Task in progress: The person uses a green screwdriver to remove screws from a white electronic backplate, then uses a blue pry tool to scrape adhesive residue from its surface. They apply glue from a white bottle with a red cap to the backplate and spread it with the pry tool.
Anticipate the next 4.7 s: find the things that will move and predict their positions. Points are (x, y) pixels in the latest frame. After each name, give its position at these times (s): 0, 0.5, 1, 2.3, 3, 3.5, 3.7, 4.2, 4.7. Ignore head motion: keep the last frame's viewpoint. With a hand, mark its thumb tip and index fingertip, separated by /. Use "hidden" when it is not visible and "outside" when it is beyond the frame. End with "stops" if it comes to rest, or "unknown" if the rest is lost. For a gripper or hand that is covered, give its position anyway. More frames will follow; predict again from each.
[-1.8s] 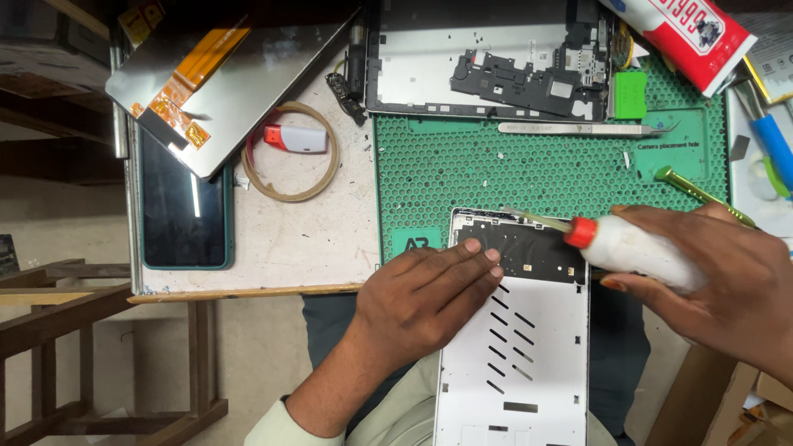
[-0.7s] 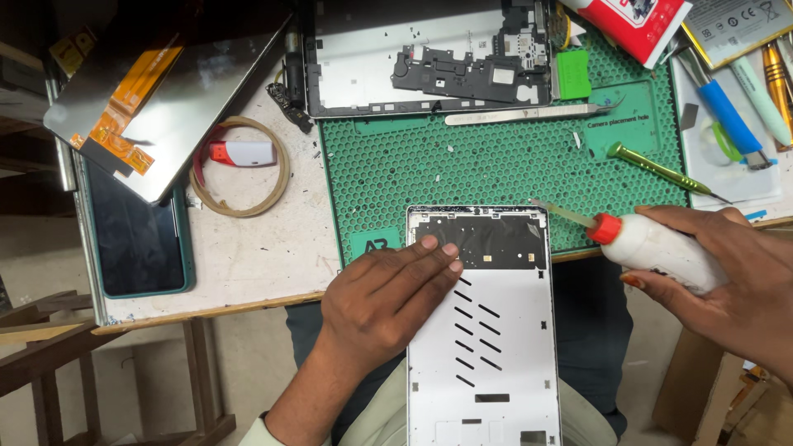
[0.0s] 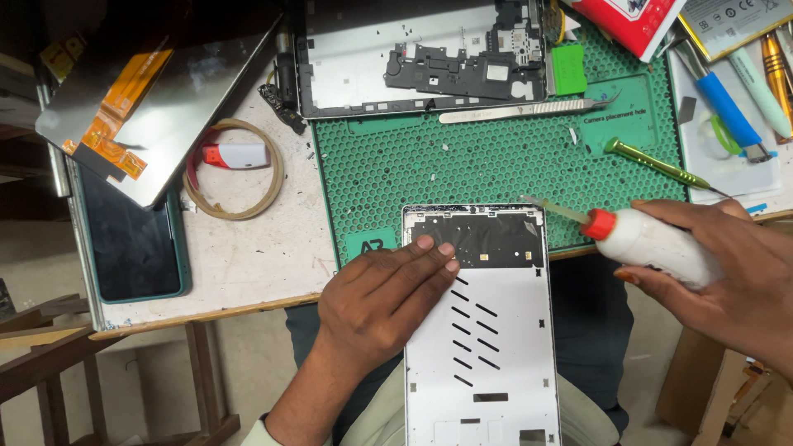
white glue bottle with red cap: (652, 245) (683, 256) (689, 276) (689, 171) (266, 231) stops
blue pry tool: (720, 99) (720, 99) (720, 99) (720, 99) (720, 99) (720, 99) (721, 96) outside (559, 192)
left hand: (443, 273)/(451, 264) (445, 272)/(451, 265) (445, 271)/(450, 264) (444, 273)/(450, 264) (423, 284)/(435, 274) (443, 274)/(451, 262) stops
right hand: (627, 276)/(649, 209) (656, 287)/(679, 215) (661, 305)/(684, 239) (656, 214)/(707, 149) (287, 274)/(250, 198) (739, 132)/(767, 114) (742, 123)/(767, 96) (754, 127)/(767, 103) (502, 215)/(509, 189)

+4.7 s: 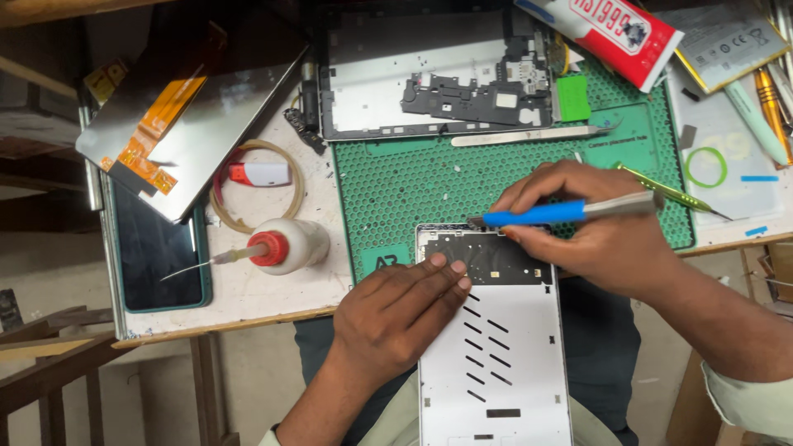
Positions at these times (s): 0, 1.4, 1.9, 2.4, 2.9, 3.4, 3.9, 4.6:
blue pry tool: (566, 212) (487, 217) (520, 236) (549, 240) (477, 249) (479, 241) (468, 258) (466, 255)
right hand: (511, 234)/(518, 208) (457, 237)/(453, 216) (479, 245)/(485, 223) (512, 247)/(507, 225) (448, 253)/(448, 234) (442, 257)/(439, 235) stops

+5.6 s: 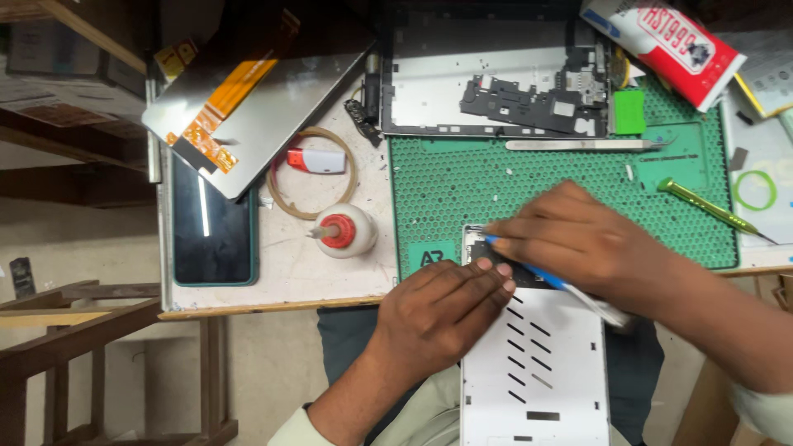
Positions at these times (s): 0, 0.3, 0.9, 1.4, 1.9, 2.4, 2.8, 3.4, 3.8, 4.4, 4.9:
blue pry tool: (550, 279) (568, 281) (568, 279) (525, 263) (556, 250) (533, 256) (536, 268) (530, 242) (530, 223) (558, 198) (564, 206)
right hand: (516, 270)/(498, 245) (530, 267)/(509, 243) (513, 263)/(503, 244) (489, 264)/(485, 239) (499, 249)/(508, 224) (483, 269)/(478, 249) (478, 273)/(478, 255) (482, 254)/(481, 233) (486, 242)/(488, 225) (498, 234)/(498, 216) (519, 241)/(516, 222)

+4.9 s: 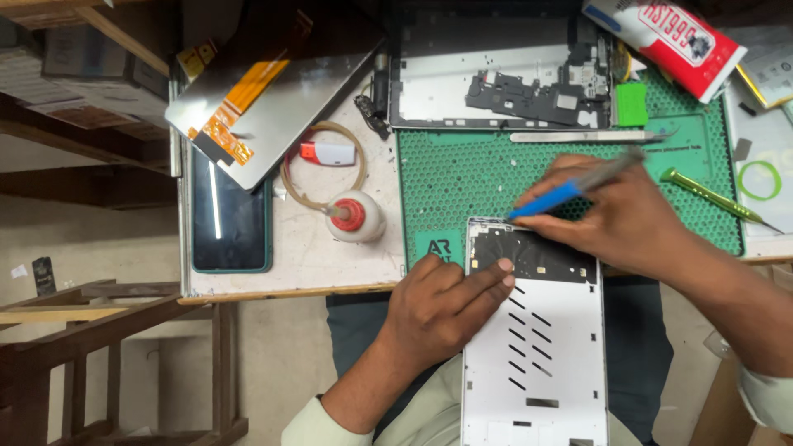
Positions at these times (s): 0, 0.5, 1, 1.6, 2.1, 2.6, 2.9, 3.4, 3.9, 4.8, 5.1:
blue pry tool: (566, 192) (632, 198) (530, 235) (712, 191) (599, 237) outside (750, 114) stops
green screwdriver: (720, 201) (720, 201) (720, 201) (720, 201) (720, 201) (720, 201) (720, 201) (752, 240) (665, 281) (642, 271) (625, 268)
left hand: (497, 291)/(506, 278) (498, 289)/(505, 277) (500, 290)/(504, 279) (493, 293)/(506, 276) (497, 286)/(513, 271) (495, 285)/(514, 270) (495, 285)/(510, 267) (495, 281)/(514, 263) (497, 280)/(512, 264) (503, 287)/(515, 268) (500, 288)/(512, 272)
right hand: (524, 230)/(521, 212) (551, 221)/(557, 195) (494, 241)/(486, 216) (628, 217)/(650, 184) (550, 244)/(550, 223) (743, 148)/(757, 127) (740, 175)/(768, 149) (710, 236)/(742, 208) (618, 261)/(633, 245) (581, 256)/(593, 251) (566, 253)/(582, 251)

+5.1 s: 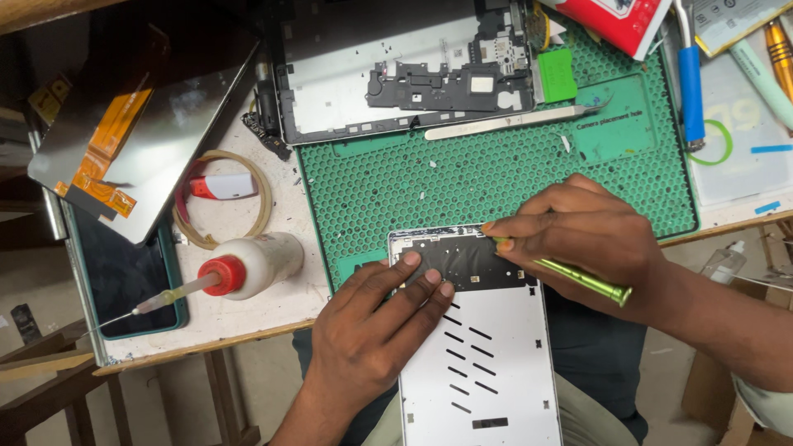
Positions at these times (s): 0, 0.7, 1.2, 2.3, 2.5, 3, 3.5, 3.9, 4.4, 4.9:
green screwdriver: (565, 270) (559, 265) (573, 291) (589, 299) (584, 298) (589, 307) (592, 297) (589, 294) (585, 295) (578, 300)
white electronic backplate: (473, 357) (474, 358) (476, 357) (510, 362) stops
left hand: (437, 307)/(446, 288) (437, 302)/(445, 285) (436, 303)/(444, 287) (464, 317)/(477, 296) stops
right hand: (503, 257)/(519, 255) (510, 262)/(526, 253) (516, 262)/(526, 249) (533, 249)/(559, 253) (533, 254)/(559, 256) (544, 264)/(570, 265) (541, 248)/(569, 254) (537, 250)/(563, 254) (533, 254)/(555, 255) (537, 260)/(560, 257)

